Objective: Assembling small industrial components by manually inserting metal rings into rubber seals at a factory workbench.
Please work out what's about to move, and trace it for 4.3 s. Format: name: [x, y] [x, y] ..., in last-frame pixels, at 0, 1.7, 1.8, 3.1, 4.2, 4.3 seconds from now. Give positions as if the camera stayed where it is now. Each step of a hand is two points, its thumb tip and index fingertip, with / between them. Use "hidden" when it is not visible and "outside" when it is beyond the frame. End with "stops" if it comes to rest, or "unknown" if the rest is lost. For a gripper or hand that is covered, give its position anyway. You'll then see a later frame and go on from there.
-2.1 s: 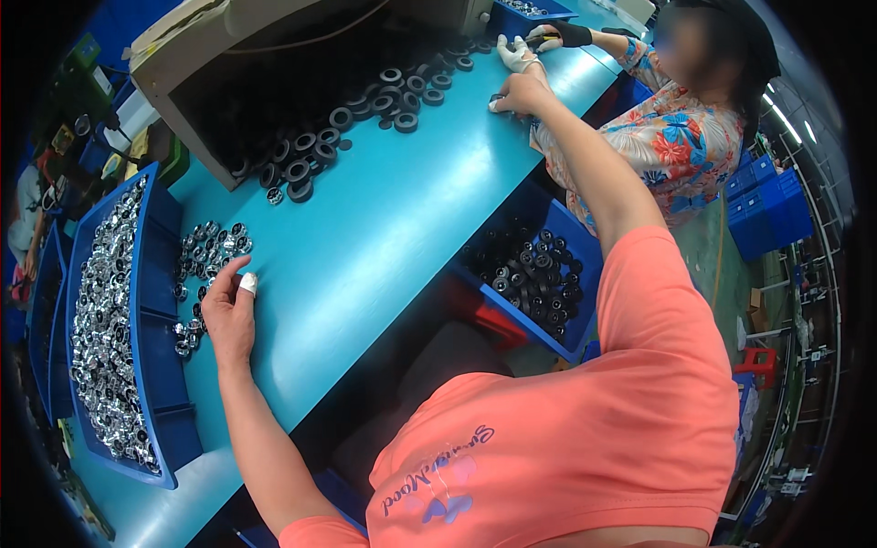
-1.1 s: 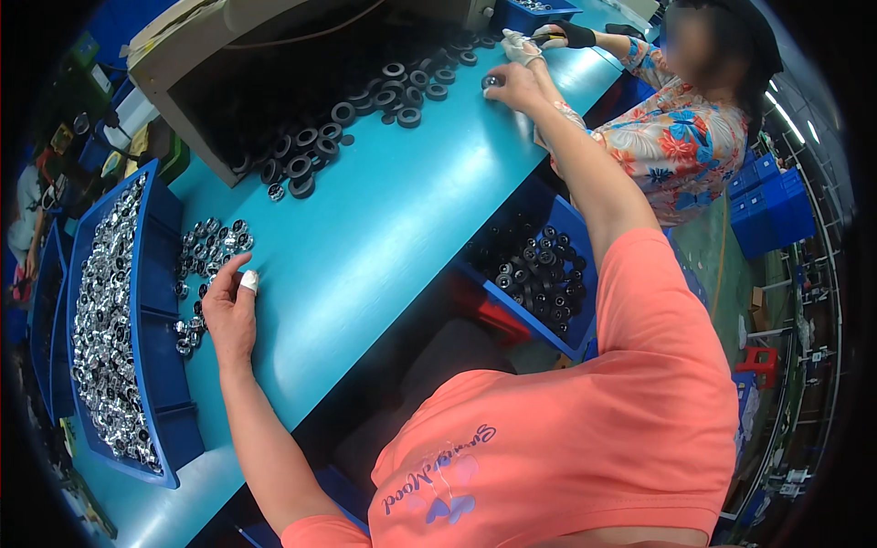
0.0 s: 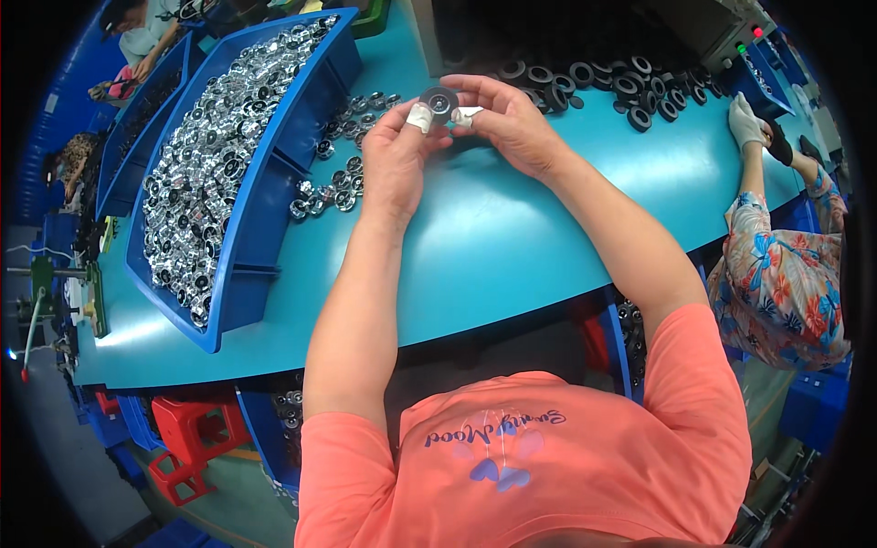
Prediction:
chrome metal hub insert: [438, 103] hidden hidden [441, 121] stops
left hand: [423, 108]/[433, 101] [446, 119]/[435, 100] [450, 123]/[436, 98] [454, 138]/[433, 108] stops
right hand: [462, 120]/[444, 87] [463, 108]/[443, 105] [463, 107]/[442, 106] [462, 111]/[445, 117] stops

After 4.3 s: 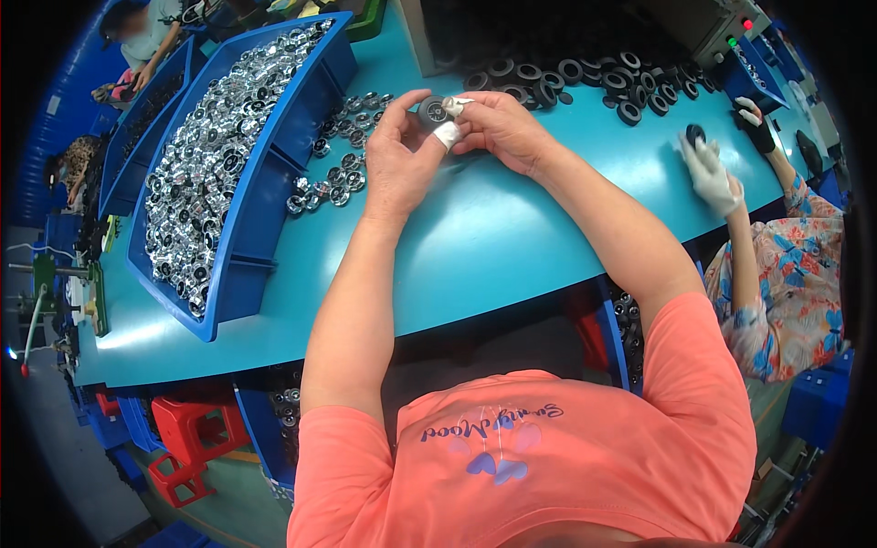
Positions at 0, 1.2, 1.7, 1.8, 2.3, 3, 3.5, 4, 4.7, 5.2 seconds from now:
black rubber ring: [434, 112] [428, 112] [436, 110] [435, 110] [582, 27] [620, 41] [626, 41] [457, 92] [450, 117] [450, 120]
chrome metal hub insert: [436, 111] [427, 110] [436, 109] [435, 110] [583, 27] [623, 38] [627, 39] [460, 91] [456, 114] [457, 119]
left hand: [449, 130]/[430, 101] [425, 117]/[421, 93] [453, 132]/[432, 95] [451, 133]/[428, 97] [441, 129]/[421, 92] [447, 137]/[442, 101] [451, 140]/[450, 106] [462, 131]/[439, 88] [477, 138]/[460, 99] [472, 139]/[458, 107]
right hand: [451, 108]/[438, 115] [444, 110]/[435, 122] [459, 86]/[444, 116] [458, 86]/[444, 116] [599, 41]/[572, 41] [639, 54]/[614, 46] [642, 55]/[622, 47] [481, 76]/[463, 95] [468, 112]/[450, 115] [464, 119]/[446, 121]

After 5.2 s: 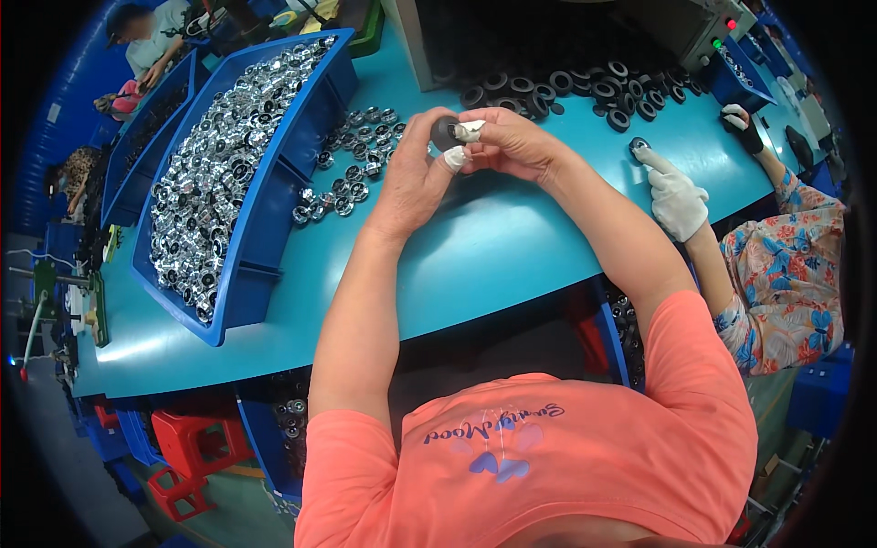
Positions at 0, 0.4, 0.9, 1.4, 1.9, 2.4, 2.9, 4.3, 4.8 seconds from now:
black rubber ring: [447, 133] [446, 136] [444, 129] [443, 135] [429, 134] [426, 141] [422, 143] [439, 145] [443, 141]
chrome metal hub insert: [454, 132] hidden hidden hidden hidden [428, 140] [421, 145] hidden [442, 137]
left hand: [468, 151]/[454, 121] [465, 151]/[455, 122] [454, 142]/[448, 115] [428, 131]/[440, 125] [415, 129]/[426, 122] [406, 136]/[418, 124] [401, 139]/[412, 128] [436, 157]/[439, 123] [452, 154]/[447, 122]
right hand: [460, 131]/[443, 134] [459, 134]/[445, 135] [455, 131]/[444, 128] [447, 149]/[443, 136] [439, 146]/[433, 127] [434, 144]/[431, 131] [425, 153]/[427, 133] [445, 135]/[437, 131] [455, 132]/[434, 125]

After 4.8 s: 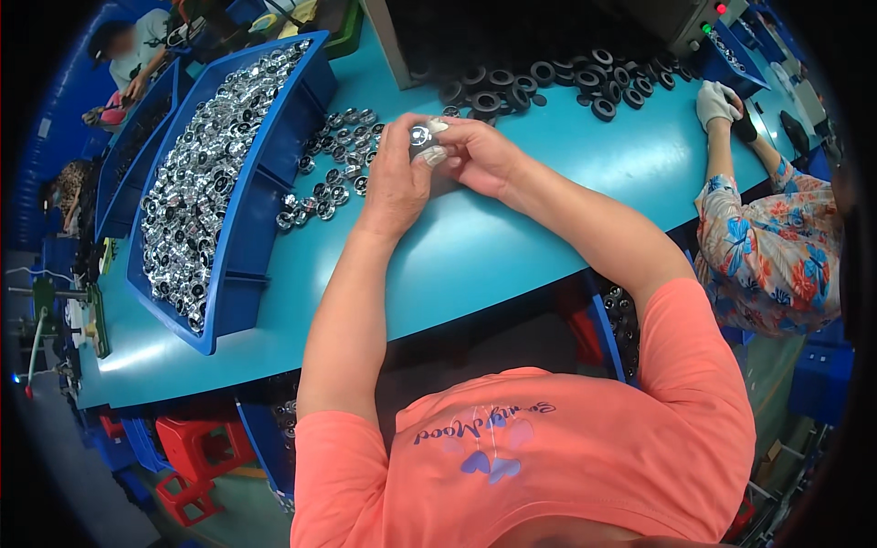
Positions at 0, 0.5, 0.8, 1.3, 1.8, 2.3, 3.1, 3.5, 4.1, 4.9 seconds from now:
black rubber ring: [421, 140] [418, 140] [419, 142] [417, 146] [411, 143] [409, 142] [401, 136] [415, 131] stops
left hand: [430, 152]/[423, 120] [426, 155]/[422, 123] [422, 157]/[421, 120] [416, 157]/[417, 120] [404, 154]/[409, 122] [415, 151]/[407, 124] [403, 132]/[410, 114] [404, 129]/[420, 114] [396, 127]/[419, 117] [403, 128]/[417, 112]
right hand: [433, 130]/[411, 123] [433, 130]/[412, 125] [429, 132]/[408, 124] [423, 134]/[399, 123] [419, 137]/[425, 127] [419, 133]/[419, 125] [408, 127]/[417, 128] [422, 118]/[414, 132] [413, 134]/[417, 129] [421, 133]/[409, 136]

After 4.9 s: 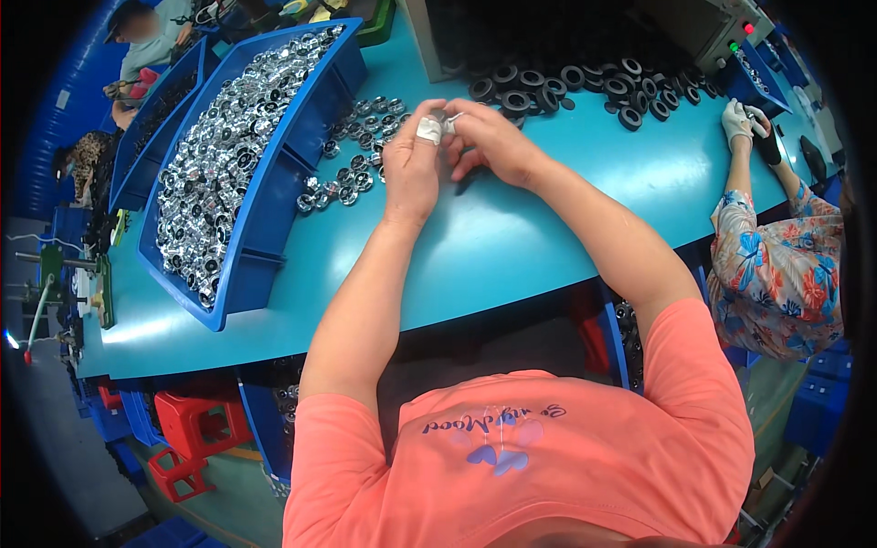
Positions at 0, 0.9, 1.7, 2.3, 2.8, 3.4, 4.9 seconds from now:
chrome metal hub insert: hidden [441, 127] [437, 127] [439, 133] [447, 139] [461, 130] [474, 139]
left hand: [432, 120]/[446, 106] [414, 112]/[437, 117] [414, 113]/[440, 128] [415, 116]/[441, 134] [434, 123]/[435, 116] [463, 145]/[459, 106] [451, 135]/[432, 100]
right hand: [450, 126]/[436, 128] [450, 132]/[439, 129] [448, 127]/[437, 128] [444, 135]/[435, 134] [455, 121]/[443, 122] [462, 109]/[449, 116] [460, 117]/[441, 118]

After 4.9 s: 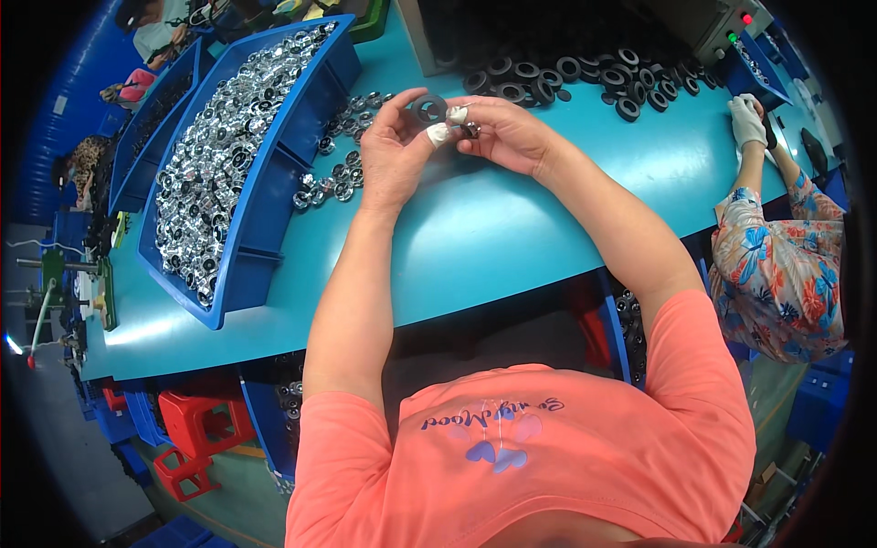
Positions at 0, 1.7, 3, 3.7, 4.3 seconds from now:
black rubber ring: [428, 111] [442, 109] [653, 164] [634, 153] [641, 159]
chrome metal hub insert: [470, 132] hidden [650, 190] [672, 194] [644, 183]
left hand: [447, 128]/[427, 93] [436, 121]/[444, 112] [645, 180]/[643, 171] [627, 167]/[633, 160] [630, 167]/[637, 164]
right hand: [455, 110]/[436, 111] [453, 126]/[453, 121] [657, 179]/[655, 176] [667, 190]/[672, 169] [648, 187]/[647, 168]

